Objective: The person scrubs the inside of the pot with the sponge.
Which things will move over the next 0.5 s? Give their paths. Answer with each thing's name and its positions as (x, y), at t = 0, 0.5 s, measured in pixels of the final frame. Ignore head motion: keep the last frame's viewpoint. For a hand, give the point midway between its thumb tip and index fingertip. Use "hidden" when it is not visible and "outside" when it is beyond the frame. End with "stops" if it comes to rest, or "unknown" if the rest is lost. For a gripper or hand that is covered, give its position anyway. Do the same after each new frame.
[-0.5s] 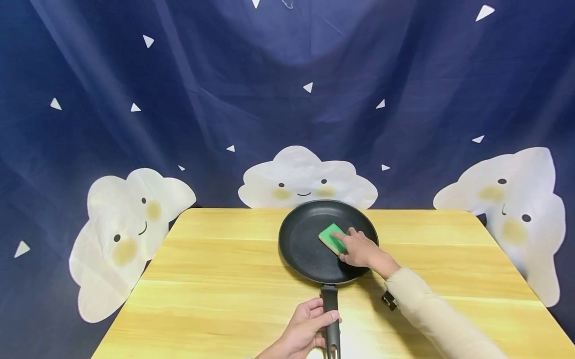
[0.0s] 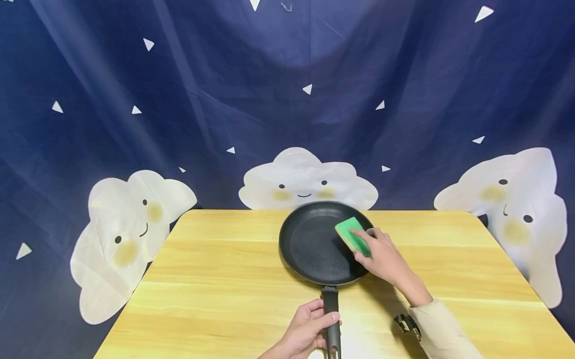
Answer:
green sponge: (353, 236) (384, 235)
right hand: (353, 241) (382, 239)

